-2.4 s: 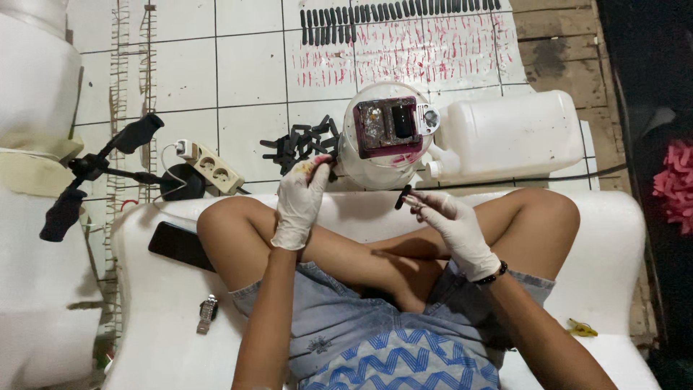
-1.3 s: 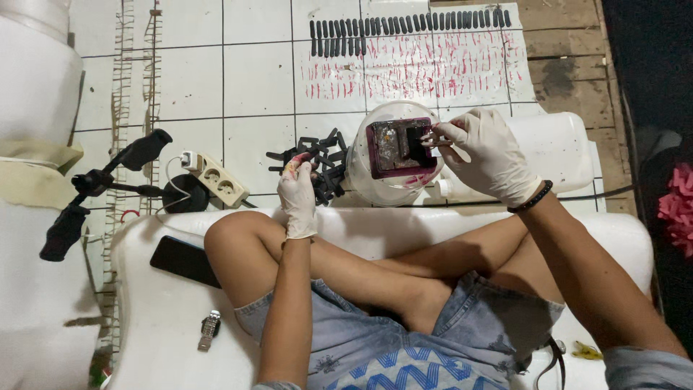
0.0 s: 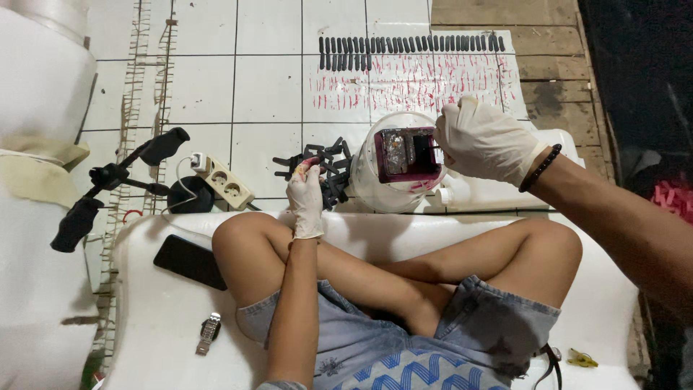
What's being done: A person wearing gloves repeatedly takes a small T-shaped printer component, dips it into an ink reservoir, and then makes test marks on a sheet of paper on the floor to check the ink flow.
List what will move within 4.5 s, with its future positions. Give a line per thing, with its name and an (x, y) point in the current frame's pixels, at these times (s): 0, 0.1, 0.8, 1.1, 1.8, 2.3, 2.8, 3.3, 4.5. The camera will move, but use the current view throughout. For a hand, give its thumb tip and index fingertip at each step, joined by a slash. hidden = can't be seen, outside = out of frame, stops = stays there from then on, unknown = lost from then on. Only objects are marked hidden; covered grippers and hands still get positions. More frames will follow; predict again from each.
small metal clip: (437, 145) (437, 145) (463, 155) (453, 219) (433, 226) (412, 59) (383, 59) (376, 52) (394, 41)
small black rounded strip: (427, 147) (427, 148) (450, 160) (437, 220) (415, 221) (402, 63) (378, 66) stops
left hand: (318, 166)/(318, 158) (317, 166)/(318, 159) (322, 173)/(323, 163) (417, 226)/(418, 222) (428, 227)/(420, 220) (300, 113)/(310, 110) (300, 111)/(308, 108) (299, 108)/(307, 106) (307, 109)/(308, 109)
right hand: (450, 146)/(454, 126) (446, 147)/(449, 118) (467, 159)/(460, 149) (464, 223)/(451, 211) (440, 233)/(434, 223) (416, 59)/(420, 65) (387, 56)/(395, 62) (375, 53)/(387, 50) (397, 38)/(405, 45)

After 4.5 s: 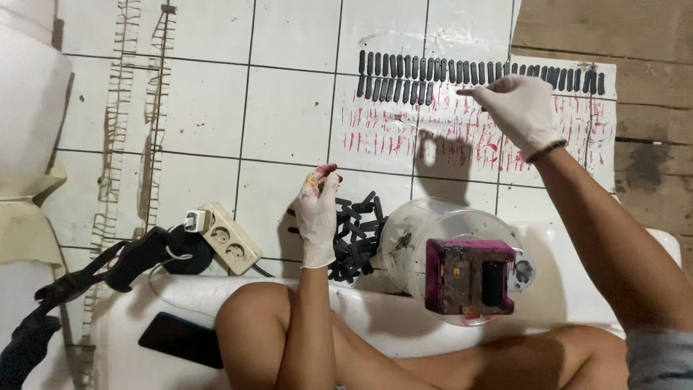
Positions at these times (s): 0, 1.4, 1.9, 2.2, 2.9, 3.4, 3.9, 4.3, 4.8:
small metal clip: (466, 93) (488, 384) outside outside outside outside (540, 323) (522, 310) (525, 300)
small black rounded strip: hidden (338, 236) outside outside outside outside (527, 318) (507, 307) (507, 301)
left hand: (334, 175)/(335, 168) (351, 241)/(346, 234) outside/(437, 372) outside outside outside (363, 269)/(362, 254) (356, 246)/(355, 236) (357, 248)/(355, 237)
right hand: (471, 90)/(480, 102) (499, 383)/(508, 382) outside outside outside outside/(464, 385) (533, 327)/(555, 316) (529, 307)/(533, 307) (534, 305)/(542, 306)

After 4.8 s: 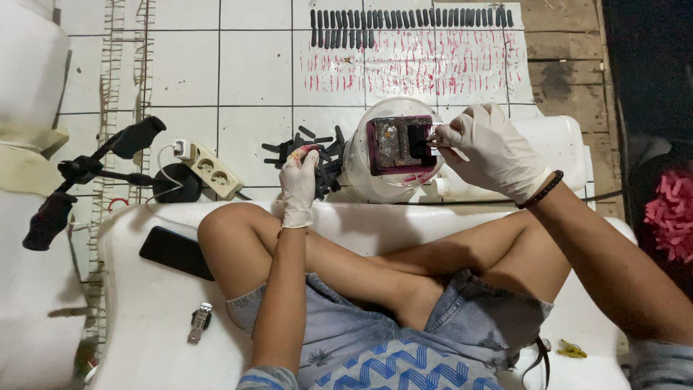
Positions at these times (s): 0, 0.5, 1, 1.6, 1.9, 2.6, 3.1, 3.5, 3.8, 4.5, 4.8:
small metal clip: (435, 139) (437, 140) (437, 137) (427, 229) (417, 240) (425, 246) (419, 250) (439, 226) (439, 139) stops
small black rounded strip: (423, 143) (425, 142) (425, 140) (423, 215) (417, 222) (408, 244) (403, 246) (423, 225) (426, 137) stops
left hand: (316, 152)/(316, 148) (317, 151)/(317, 149) (314, 153)/(315, 149) (412, 231)/(405, 222) (408, 230)/(401, 224) (404, 240)/(400, 240) (404, 252)/(397, 246) (379, 222)/(375, 207) (314, 157)/(314, 154) stops
right hand: (444, 144)/(445, 136) (446, 150)/(459, 127) (446, 144)/(462, 126) (427, 230)/(426, 217) (412, 242)/(416, 231) (428, 255)/(436, 251) (426, 257)/(427, 246) (431, 235)/(427, 216) (439, 149)/(447, 127) (445, 140)/(443, 136) (446, 145)/(453, 132)

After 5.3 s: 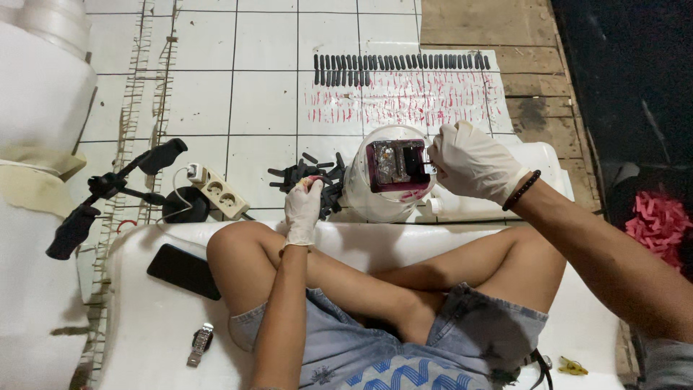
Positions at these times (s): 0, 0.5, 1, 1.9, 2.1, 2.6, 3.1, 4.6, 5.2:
small metal clip: (430, 165) (438, 225) (418, 263) (387, 80) (380, 78) (375, 73) (375, 72) (452, 219) (450, 211)
small black rounded strip: (419, 165) (425, 230) (401, 257) (379, 78) (374, 77) (371, 72) (372, 72) (378, 76) (378, 76)
left hand: (322, 180)/(319, 178) (390, 229)/(393, 228) (411, 262)/(403, 260) (297, 137)/(302, 134) (295, 138)/(300, 135) (289, 135)/(299, 134) (288, 134)/(299, 132) (313, 163)/(308, 162) (318, 171)/(320, 171)
right hand: (430, 167)/(438, 144) (442, 228)/(433, 221) (422, 267)/(418, 255) (389, 81)/(395, 86) (381, 81)/(386, 86) (385, 70)/(388, 70) (384, 71)/(384, 73) (465, 218)/(461, 213) (457, 203)/(450, 206)

